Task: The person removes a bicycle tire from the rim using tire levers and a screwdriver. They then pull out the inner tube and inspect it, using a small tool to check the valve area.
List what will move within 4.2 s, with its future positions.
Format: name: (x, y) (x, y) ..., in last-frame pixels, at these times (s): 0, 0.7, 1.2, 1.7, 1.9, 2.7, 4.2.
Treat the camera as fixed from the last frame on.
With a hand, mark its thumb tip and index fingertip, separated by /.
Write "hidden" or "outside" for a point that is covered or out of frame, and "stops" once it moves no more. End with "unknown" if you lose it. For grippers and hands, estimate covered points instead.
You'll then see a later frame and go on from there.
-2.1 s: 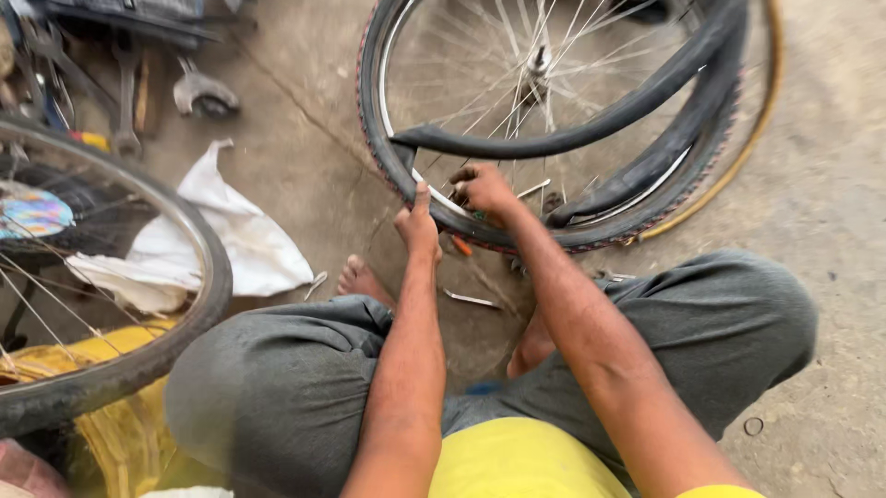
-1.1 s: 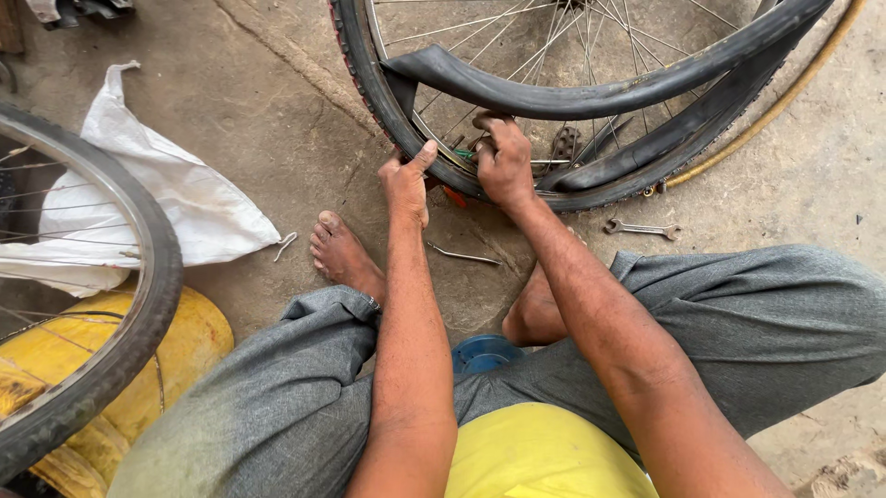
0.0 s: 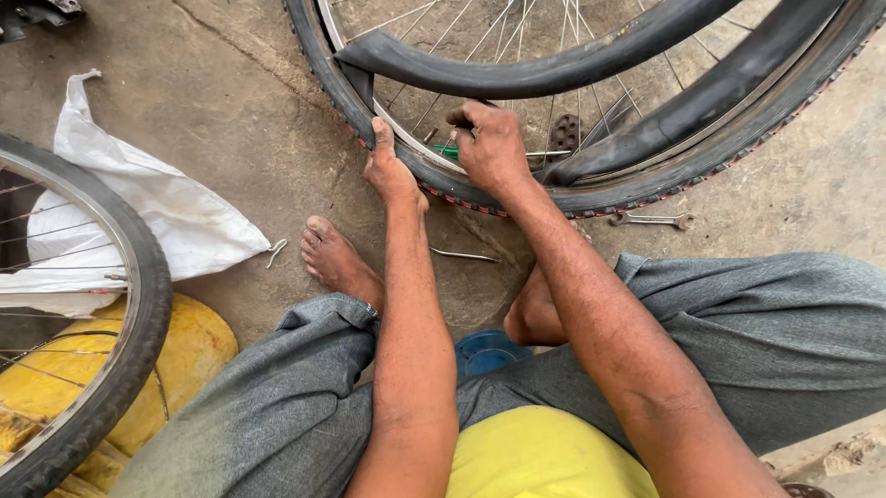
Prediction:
silver spoked wheel rim: (547, 14) (541, 11) (553, 14) (563, 14) (565, 8) outside outside
green-handled screwdriver: (526, 154) (526, 154) (526, 154) (526, 154) (526, 154) (526, 154) (505, 143)
left hand: (368, 94)/(389, 104) (364, 82)/(379, 94) (353, 105)/(400, 91) (328, 111)/(400, 88) (329, 116)/(400, 95) (311, 121)/(396, 94) (327, 134)/(414, 92)
right hand: (443, 121)/(440, 105) (432, 120)/(436, 100) (423, 202)/(441, 116) (438, 186)/(439, 124) (436, 185)/(435, 126) (410, 198)/(430, 118) (514, 159)/(524, 161)

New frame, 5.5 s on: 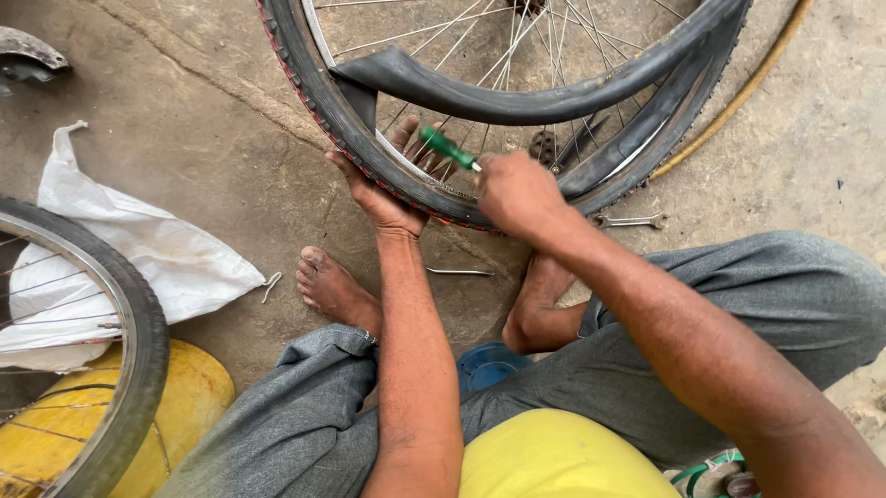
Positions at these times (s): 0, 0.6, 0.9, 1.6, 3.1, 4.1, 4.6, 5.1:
black bicycle tire with red tread: (335, 127) (334, 125) (330, 125) (334, 139) (336, 150) (338, 147) (359, 104) (340, 134)
silver spoked wheel rim: (529, 11) outside outside (541, 19) (540, 22) (549, 29) (604, 47) (578, 41)
green-handled screwdriver: (465, 159) (462, 166) (463, 175) (440, 192) (491, 201) (475, 254) (505, 405) (505, 405)
left hand: (319, 156)/(395, 111) (326, 149)/(424, 114) (328, 153)/(429, 114) (401, 149)/(383, 139) (410, 166)/(386, 152) (404, 146)/(384, 145) (420, 148)/(413, 153) (390, 150)/(400, 158)
right hand: (484, 183)/(489, 185) (498, 197)/(496, 178) (493, 200)/(494, 187) (447, 176)/(441, 168) (505, 213)/(502, 201) (468, 267)/(485, 242) (440, 246)/(460, 208) (445, 241)/(456, 202)

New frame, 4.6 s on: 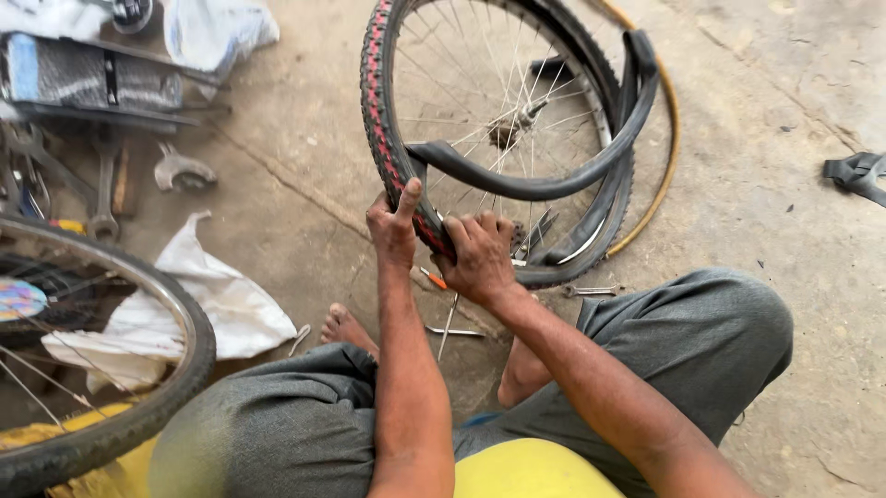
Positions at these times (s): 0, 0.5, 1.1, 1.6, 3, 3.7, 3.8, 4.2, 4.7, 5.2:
black bicycle tire with red tread: (388, 159) (375, 189) (378, 201) (390, 212) (398, 197) (394, 192) (391, 188) (379, 188) (377, 182) (381, 208)
silver spoked wheel rim: (509, 130) (504, 139) (505, 150) (510, 151) (517, 149) (516, 146) (516, 145) (503, 131) (506, 132) (498, 123)
left hand: (419, 179)/(416, 195) (403, 193)/(409, 209) (378, 207)/(399, 197) (391, 184)/(416, 184) (401, 188)/(414, 194) (391, 176)/(408, 177) (398, 179)/(410, 179) (430, 207)/(415, 209) (451, 222)/(433, 203) (446, 233)/(437, 225)
right hand: (432, 256)/(443, 222) (438, 269)/(445, 240) (421, 267)/(418, 225) (452, 289)/(454, 272) (457, 293)/(459, 267) (474, 285)/(483, 251) (477, 280)/(483, 246) (455, 247)/(457, 229) (442, 236)/(459, 240) (423, 206)/(437, 210)

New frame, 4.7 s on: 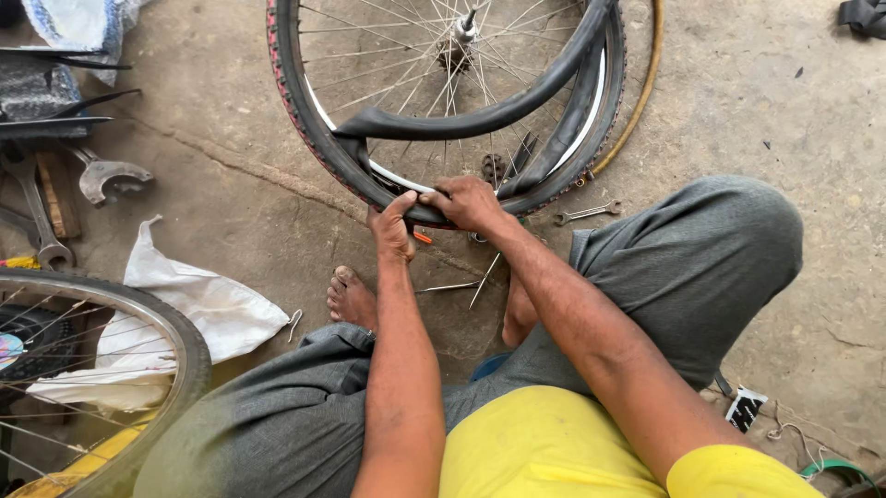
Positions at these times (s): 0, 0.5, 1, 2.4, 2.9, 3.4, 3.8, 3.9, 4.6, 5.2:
black bicycle tire with red tread: (321, 145) (337, 172) (342, 166) (333, 170) (325, 164) (330, 168) (331, 175) (330, 175) (333, 186) (310, 168)
silver spoked wheel rim: (458, 48) (446, 40) (451, 36) (441, 35) stops
black inner tube: (505, 113) (505, 113) (505, 113) (540, 152) (538, 148) (525, 137) (510, 140) (507, 141) (521, 149) (503, 136)
flat black rubber scrap: hidden hidden hidden (408, 191) (411, 197) (421, 167) (546, 85) (637, 40) (210, 196) (210, 196)
left hand: (414, 174)/(390, 155) (410, 189)/(399, 180) (420, 205)/(395, 172) (385, 173)/(391, 191) (396, 161)/(369, 141) (413, 172)/(403, 174) (387, 178)/(394, 189) (383, 180)/(395, 185) (368, 182)/(379, 175) (301, 195)/(331, 201)
right hand: (409, 190)/(430, 189) (380, 161)/(398, 161) (376, 171)/(374, 185) (427, 237)/(425, 212) (397, 221)/(396, 182) (421, 139)/(415, 148) (607, 47)/(593, 50) (658, 32)/(642, 27) (534, 152)/(554, 156) (527, 122)/(530, 113)

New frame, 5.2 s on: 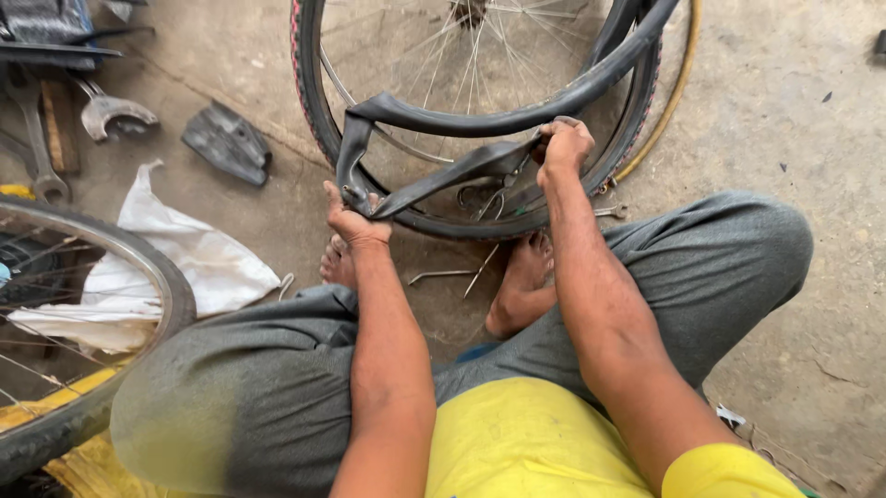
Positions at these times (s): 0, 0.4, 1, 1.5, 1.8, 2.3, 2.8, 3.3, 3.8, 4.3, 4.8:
black bicycle tire with red tread: (318, 131) (327, 143) (341, 155) (327, 142) stops
black inner tube: (519, 120) (506, 130) (476, 145) (464, 160) (478, 161) (484, 153) (476, 136) (479, 157) (482, 139) (486, 113) (475, 95)
left hand: (306, 157)/(336, 166) (275, 151)/(291, 151) (264, 151)/(238, 155) (451, 177)/(427, 139) (452, 182)/(434, 147) (470, 148)/(465, 163) (427, 115)/(446, 145) (456, 135)/(456, 168) (461, 135)/(456, 128) (464, 145)/(447, 127) (432, 117)/(430, 151)
right hand: (545, 111)/(550, 102) (553, 138)/(553, 138) (533, 107)/(543, 106) (508, 16)/outside (568, 86)/(569, 83) (538, 89)/(524, 102) (548, 46)/(524, 57) (521, 60)/(522, 67) (548, 62)/(548, 71) (566, 47)/(549, 61) (536, 64)/(538, 34)

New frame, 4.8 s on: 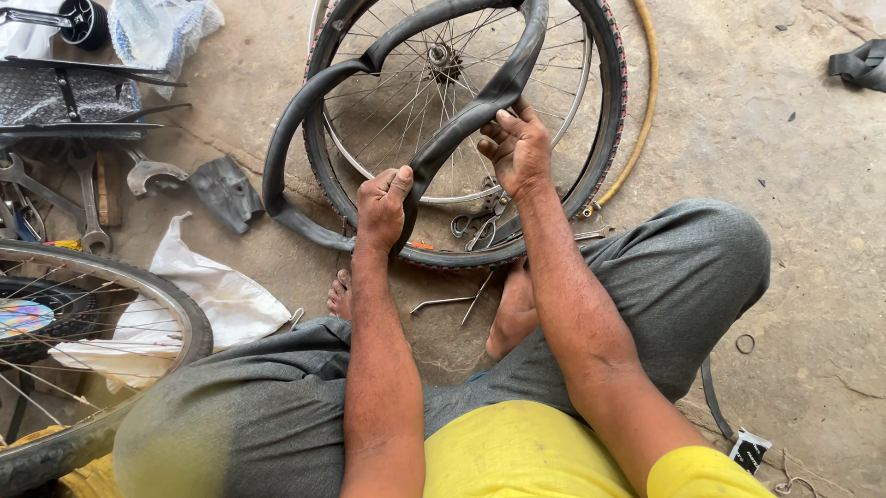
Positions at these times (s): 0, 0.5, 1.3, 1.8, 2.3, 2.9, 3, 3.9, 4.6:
black bicycle tire with red tread: (324, 180) (324, 180) (324, 180) (334, 200) (345, 214) (366, 237) (413, 183) (775, 214) (775, 214)
black inner tube: (450, 136) (446, 147) (420, 144) (191, 45) (151, 172) (179, 101) (202, 81) (404, 125) (434, 192)
left hand: (412, 155)/(414, 185) (410, 166)/(417, 195) (421, 178)/(405, 170) outside outside outside outside outside (425, 208)/(429, 236)
right hand: (501, 107)/(502, 83) (478, 117)/(487, 93) (402, 173)/(406, 144) (622, 45)/(634, 46) (580, 106)/(604, 118) outside outside (627, 246)/(625, 242) (591, 200)/(593, 181)

